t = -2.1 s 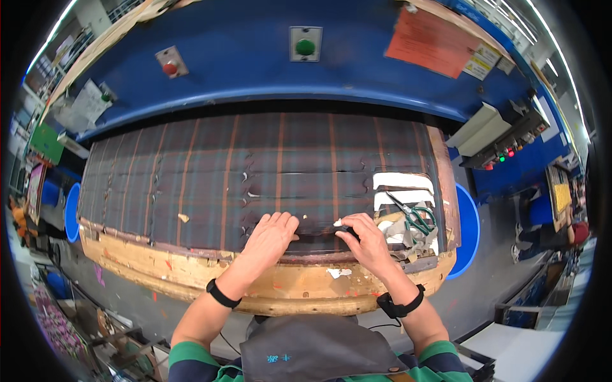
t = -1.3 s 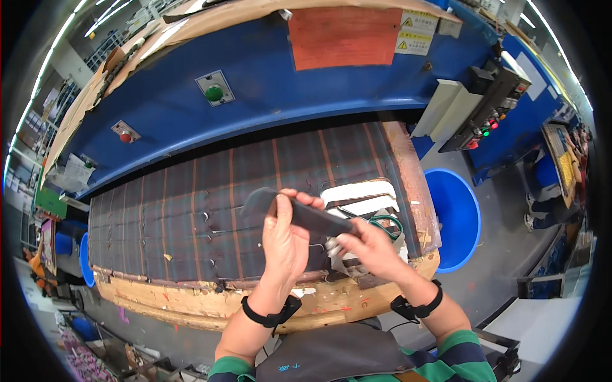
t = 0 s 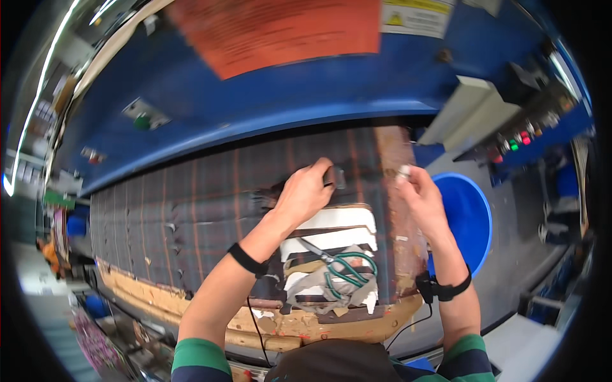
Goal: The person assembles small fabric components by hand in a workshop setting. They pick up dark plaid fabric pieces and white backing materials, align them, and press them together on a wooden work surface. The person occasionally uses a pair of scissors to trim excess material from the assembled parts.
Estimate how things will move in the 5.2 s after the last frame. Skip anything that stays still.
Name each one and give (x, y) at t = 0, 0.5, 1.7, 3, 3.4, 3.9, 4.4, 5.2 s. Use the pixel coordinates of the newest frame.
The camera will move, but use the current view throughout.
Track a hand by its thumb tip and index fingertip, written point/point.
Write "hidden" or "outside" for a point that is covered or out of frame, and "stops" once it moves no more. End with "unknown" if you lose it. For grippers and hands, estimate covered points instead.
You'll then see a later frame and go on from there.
stack of dark plaid fabric strips: (320, 180) (335, 183) (303, 195) (212, 221) (215, 232) (217, 238) (210, 238) (256, 271)
green-handled scissors: (342, 267) (342, 267) (342, 267) (342, 267) (335, 260) (331, 266) (309, 257) hidden
long grey cloth strip: (320, 289) (320, 289) (320, 289) (320, 289) (320, 289) (327, 293) (333, 268) (308, 313)
brown paper backing strip: hidden hidden (318, 200) (395, 216) (375, 228) stops
left hand: (330, 184)/(330, 170) (334, 190)/(345, 174) (324, 207)/(324, 200) (186, 200)/(188, 187) (187, 219)/(187, 207) (189, 230)/(190, 218) (186, 231)/(189, 219) (255, 280)/(263, 257)
right hand: (397, 179)/(400, 171) (363, 180)/(384, 160) (330, 195)/(342, 184) (417, 220)/(422, 213) (351, 281)/(351, 267) (339, 287)/(344, 258) (319, 239)/(309, 253) (283, 279)/(285, 261)

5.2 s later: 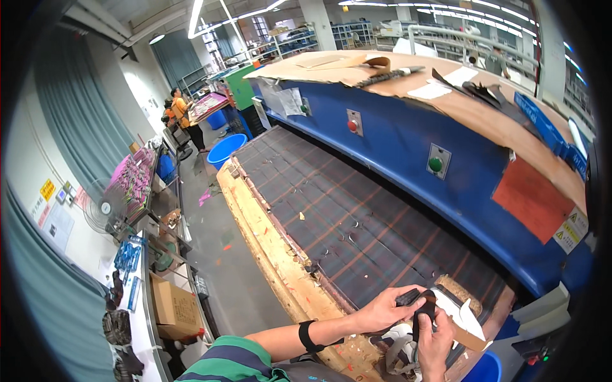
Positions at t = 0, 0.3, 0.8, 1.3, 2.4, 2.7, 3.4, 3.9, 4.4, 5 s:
stack of dark plaid fabric strips: (415, 300) (410, 304) (352, 279) (274, 239) (289, 264) (288, 267) (293, 274) (294, 276) (286, 278) (288, 280)
green-handled scissors: hidden hidden hidden hidden (425, 337) (425, 337) (425, 337) (425, 337) (428, 330) (476, 350)
long grey cloth strip: (398, 350) (398, 350) (398, 350) (398, 350) (398, 350) (398, 350) (398, 350) (398, 350) (400, 350) (439, 364)
left hand: (423, 302)/(430, 296) (414, 311)/(426, 302) (350, 276)/(367, 283) (252, 229)/(270, 234) (277, 224)/(285, 227) (278, 229)/(286, 231) (283, 234)/(291, 238) (284, 234)/(292, 239) (276, 236)/(286, 245) (290, 243)/(299, 254)
right hand: (422, 316)/(428, 309) (416, 322)/(408, 321) (351, 311)/(359, 301) (310, 294)/(307, 302) (310, 318)/(301, 311) (312, 318)/(302, 315) (308, 323)/(297, 321) (307, 327)/(296, 322) (417, 345)/(425, 336) (472, 358)/(485, 350)

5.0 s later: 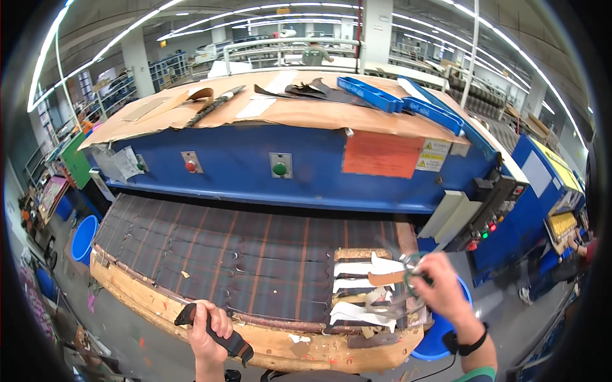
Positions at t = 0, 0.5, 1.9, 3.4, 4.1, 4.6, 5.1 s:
long grey cloth strip: (394, 304) (399, 219) hidden hidden hidden hidden hidden
left hand: (196, 305)/(210, 309) (250, 325)/(257, 325) outside unknown
right hand: (414, 281)/(419, 269) (356, 137)/(352, 123) outside unknown

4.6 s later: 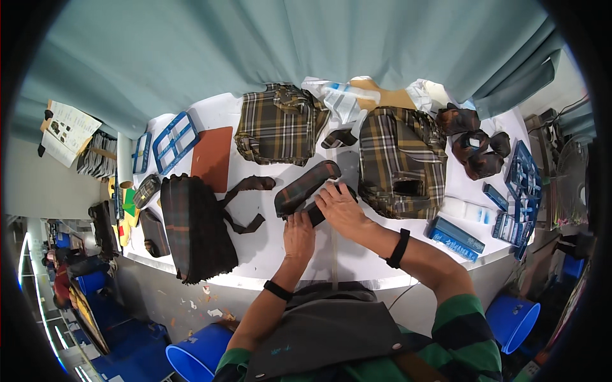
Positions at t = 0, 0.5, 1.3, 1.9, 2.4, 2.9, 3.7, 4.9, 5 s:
stack of dark plaid fabric strips: (318, 210) (317, 216) (338, 201) (340, 218) (354, 323) hidden hidden hidden hidden
left hand: (313, 229)/(304, 216) (317, 232)/(305, 221) (308, 222)/(303, 209) (330, 218)/(324, 185) (395, 353)/(422, 347) outside outside outside outside
right hand: (327, 209)/(321, 195) (327, 208)/(324, 204) (322, 237)/(315, 216) (354, 340)/(372, 330) outside outside outside outside outside

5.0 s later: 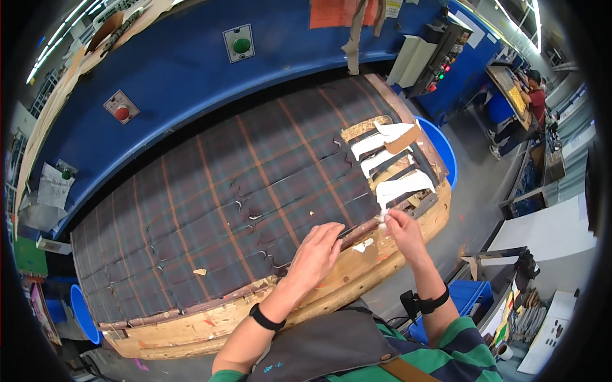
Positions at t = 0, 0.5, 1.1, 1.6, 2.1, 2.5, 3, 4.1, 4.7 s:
stack of scalloped dark plaid fabric pieces: (325, 222) (348, 213) (342, 209) (339, 210) (341, 204) (344, 219) (351, 206) (331, 194) (343, 184)
long white backing strip: hidden hidden hidden (337, 213) (338, 210) (361, 212) hidden (323, 233) (323, 233)
left hand: (339, 243)/(340, 227) (346, 230)/(341, 210) (343, 220)/(338, 216) (338, 218)/(337, 222) (334, 215)/(334, 219) (342, 216)/(338, 214) (360, 218)/(346, 196) (303, 216)/(310, 183) (339, 205)/(338, 164)
right hand: (385, 218)/(382, 215) (372, 227)/(366, 226) (369, 235)/(359, 236) (365, 213)/(368, 210) (341, 213)/(344, 219) (377, 204)/(372, 202) (362, 202)/(362, 195) (346, 196)/(345, 204) (344, 191)/(345, 201)

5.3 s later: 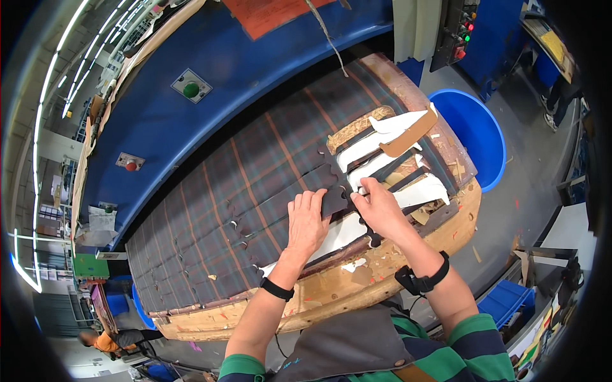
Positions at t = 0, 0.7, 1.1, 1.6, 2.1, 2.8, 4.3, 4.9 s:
stack of scalloped dark plaid fabric pieces: (331, 202) (317, 203) (297, 200) (295, 205) (297, 206) (295, 210) (309, 180) (319, 180)
left hand: (326, 215)/(324, 190) (326, 213)/(315, 192) (309, 206)/(308, 205) (305, 208)/(310, 210) (300, 205)/(305, 213) (315, 214)/(308, 198) (315, 193)/(310, 175) (323, 195)/(314, 174)
right hand: (354, 196)/(363, 182) (346, 192)/(353, 175) (321, 196)/(329, 186) (325, 193)/(330, 192) (328, 198)/(331, 195) (308, 198)/(308, 192) (321, 189)/(318, 189) (348, 210)/(341, 206)

